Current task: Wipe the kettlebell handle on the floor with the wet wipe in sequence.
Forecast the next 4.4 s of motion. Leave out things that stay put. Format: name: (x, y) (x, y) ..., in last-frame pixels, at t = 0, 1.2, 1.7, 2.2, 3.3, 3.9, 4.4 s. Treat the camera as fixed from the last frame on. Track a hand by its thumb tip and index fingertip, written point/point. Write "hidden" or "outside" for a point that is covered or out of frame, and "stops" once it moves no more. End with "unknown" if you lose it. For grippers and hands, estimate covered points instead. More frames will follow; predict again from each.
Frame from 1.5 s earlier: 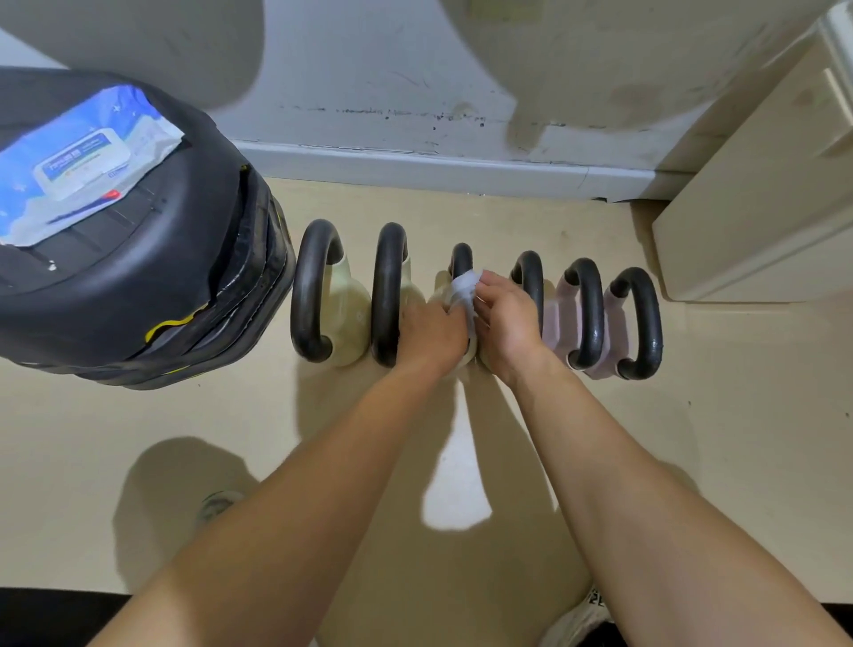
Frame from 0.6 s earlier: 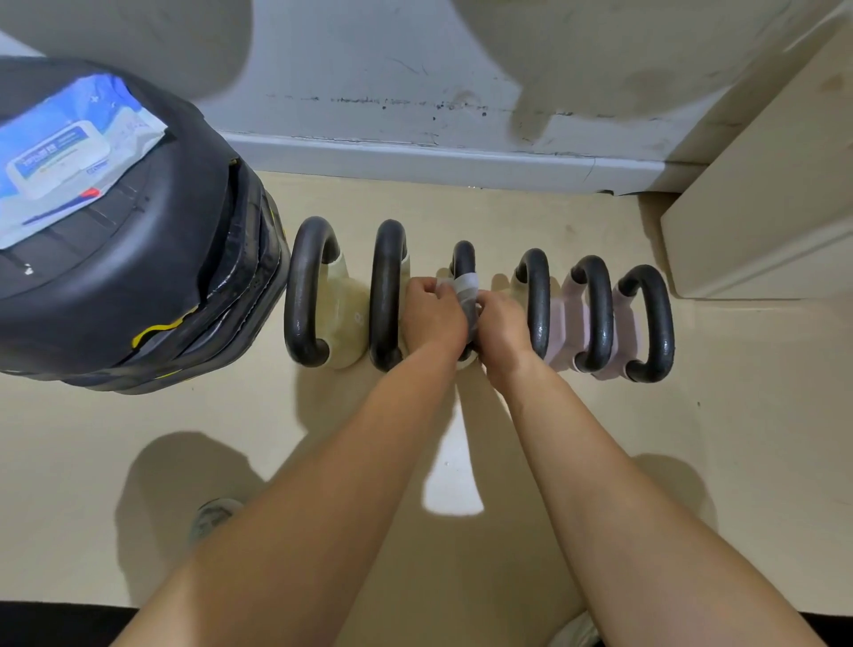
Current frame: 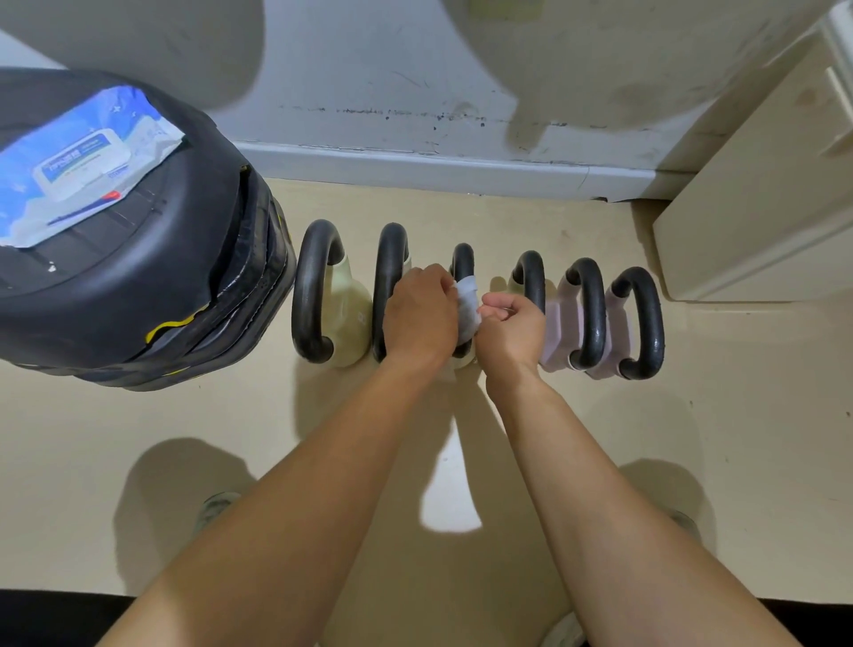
white wet wipe: (468, 304) (467, 266) (463, 270) (462, 315) (460, 352) (457, 363) (457, 333)
left hand: (445, 279)/(446, 288) (451, 257)/(467, 266) (453, 259)/(464, 267) (454, 339)/(464, 335) (450, 344)/(452, 344) (446, 356)/(444, 350) (446, 329)/(450, 319)
right hand: (493, 315)/(484, 302) (476, 266)/(469, 266) (480, 264)/(467, 264) (472, 342)/(461, 341) (478, 350)/(468, 355) (471, 366)/(465, 361) (475, 326)/(469, 325)

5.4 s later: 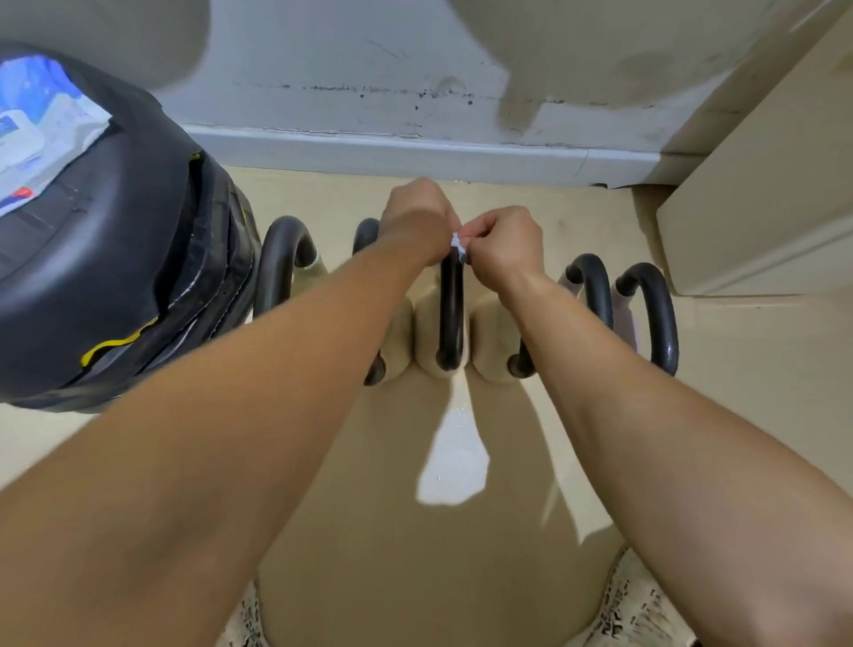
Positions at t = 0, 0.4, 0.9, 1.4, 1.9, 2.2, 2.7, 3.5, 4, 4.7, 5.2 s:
white wet wipe: (457, 245) (465, 249) (460, 271) (455, 295) (449, 325) (451, 339) (489, 361) (557, 300) (534, 286) stops
left hand: (441, 232)/(449, 232) (446, 224)/(447, 230) (406, 187)/(457, 234) (417, 182)/(459, 231) (428, 305)/(451, 302) (446, 347)/(451, 312) (451, 340)/(474, 313) (487, 286)/(519, 286) (511, 301)/(518, 291) (518, 289)/(500, 253) (510, 280)/(511, 271)
right hand: (458, 241)/(454, 246) (467, 250)/(461, 261) (488, 204)/(435, 259) (485, 205)/(436, 253) (461, 326)/(437, 310) (463, 354)/(458, 343) (506, 387)/(506, 326) (597, 297)/(581, 285) (553, 294)/(531, 305) (564, 256)/(536, 270) (546, 275)/(521, 287)

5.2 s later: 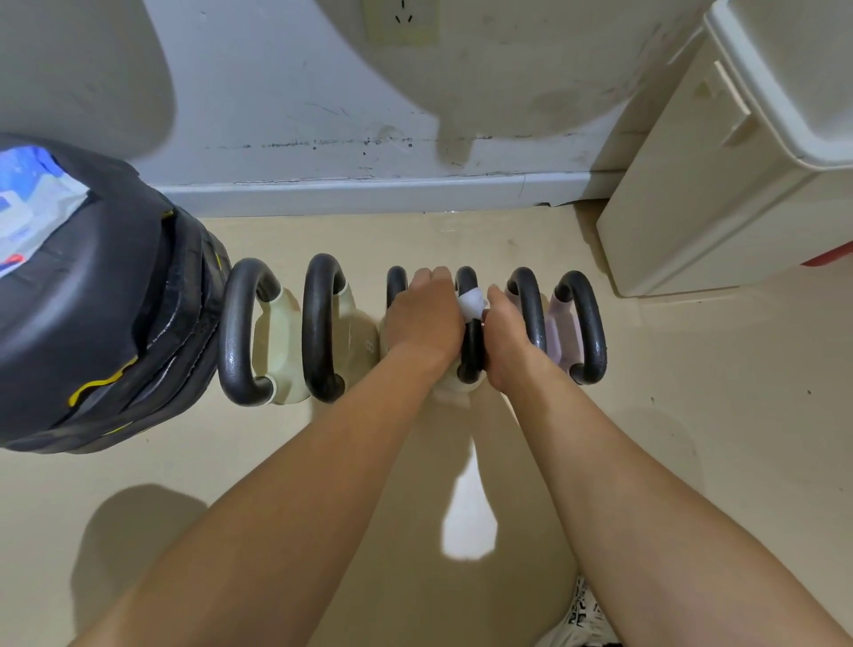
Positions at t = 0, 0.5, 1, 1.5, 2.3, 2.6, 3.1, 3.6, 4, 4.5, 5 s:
white wet wipe: (472, 304) (466, 301) (475, 299) (472, 276) (469, 317) (470, 363) (469, 382) (467, 388) (473, 370) (471, 327) (474, 306)
left hand: (444, 296)/(446, 288) (446, 290)/(458, 269) (467, 298)/(458, 289) (475, 274)/(468, 278) (463, 318)/(466, 315) (466, 362)/(466, 359) (460, 386)/(464, 385) (456, 392)/(458, 383) (459, 370)/(463, 362) (453, 314)/(460, 314) (460, 293)/(472, 298)
right hand: (483, 289)/(470, 302) (478, 322)/(472, 318) (486, 307)/(478, 305) (471, 285)/(473, 275) (481, 311)/(478, 314) (483, 360)/(480, 358) (481, 380)/(481, 383) (483, 389)/(479, 376) (485, 372)/(483, 366) (491, 316)/(483, 313) (487, 298)/(476, 294)

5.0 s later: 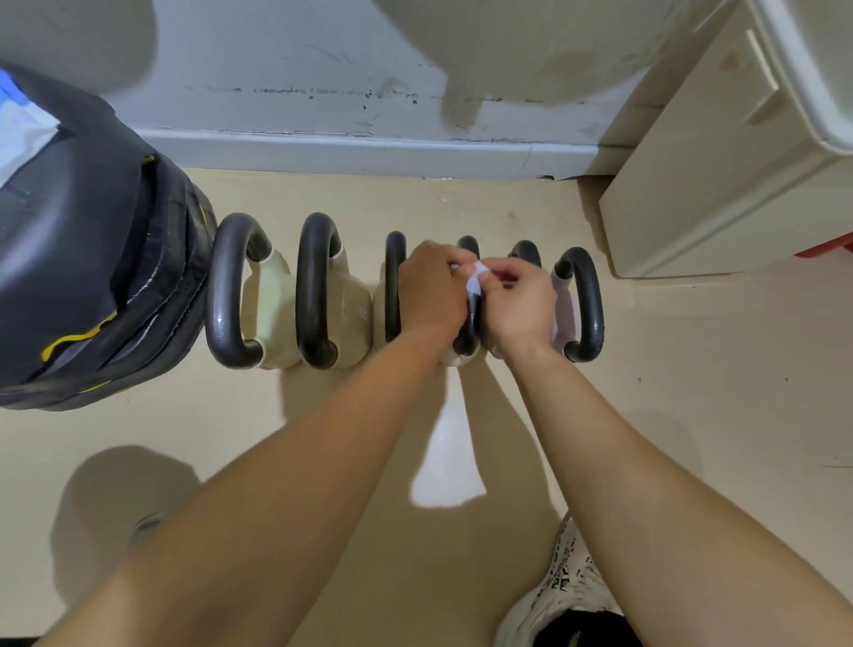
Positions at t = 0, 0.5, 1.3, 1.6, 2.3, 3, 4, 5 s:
white wet wipe: (476, 277) (470, 231) (469, 251) (469, 259) (472, 283) (464, 361) (484, 396) (540, 285)
left hand: (463, 263)/(475, 269) (453, 235)/(455, 229) (442, 189)/(462, 241) (437, 213)/(478, 244) (475, 244)/(498, 273) (453, 350)/(454, 344) (468, 378)/(477, 383) (532, 295)/(543, 295)
right hand: (489, 270)/(478, 265) (480, 238)/(468, 239) (500, 203)/(464, 244) (521, 246)/(471, 254) (506, 257)/(447, 270) (462, 374)/(442, 379) (541, 371)/(525, 355) (553, 281)/(536, 311)

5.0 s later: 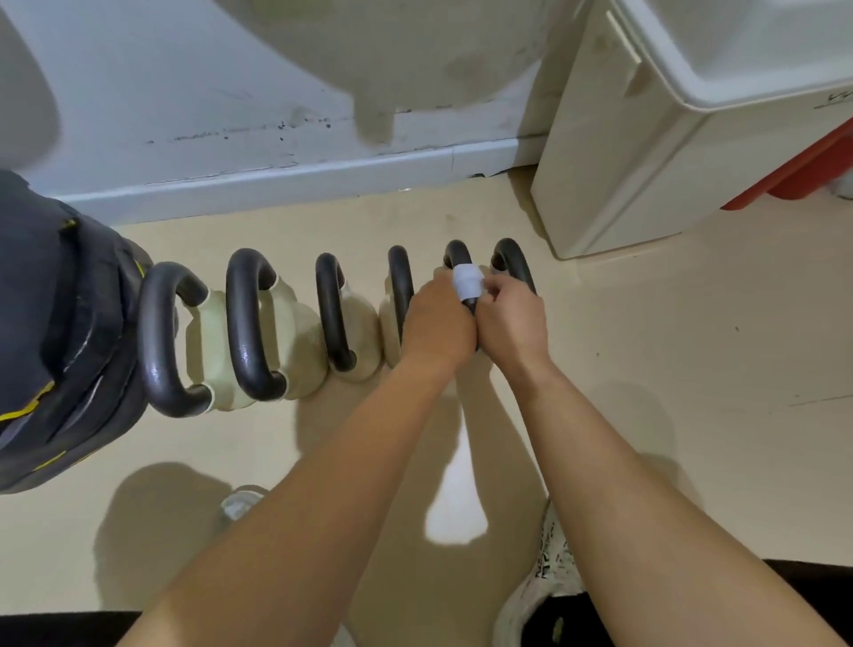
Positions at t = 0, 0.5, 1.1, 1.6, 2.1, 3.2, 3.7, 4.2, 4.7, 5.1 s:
white wet wipe: (467, 282) (466, 278) (466, 277) (460, 259) (467, 259) (473, 307) (469, 334) (472, 336) (463, 278) (467, 275)
right hand: (477, 275)/(468, 307) (477, 261)/(462, 275) (476, 282)/(469, 307) (482, 279)/(455, 293) (495, 266)/(452, 282) (503, 314)/(461, 331) (510, 343)/(471, 341) (512, 345)/(467, 339) (481, 275)/(449, 277) (472, 273)/(448, 284)

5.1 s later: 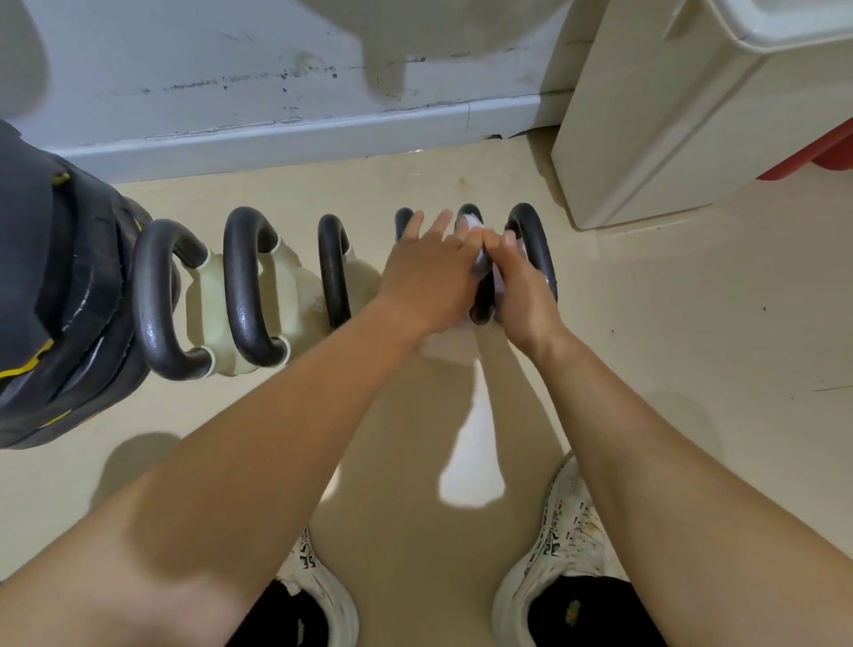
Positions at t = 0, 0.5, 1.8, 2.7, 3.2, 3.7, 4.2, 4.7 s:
white wet wipe: (477, 240) (472, 227) (459, 203) (532, 313) (563, 244) (537, 255) (540, 254) (542, 263)
left hand: (477, 268)/(477, 232) (459, 218)/(473, 197) (442, 203)/(455, 201) (531, 283)/(550, 281) (521, 242)/(535, 231) (524, 237)/(510, 246) (522, 225)/(536, 222) (536, 242)/(552, 241)
right hand: (482, 237)/(457, 249) (486, 183)/(457, 200) (496, 152)/(450, 198) (524, 321)/(505, 301) (616, 235)/(597, 224) (543, 243)/(530, 251) (554, 256)/(536, 267) (564, 292)/(552, 280)

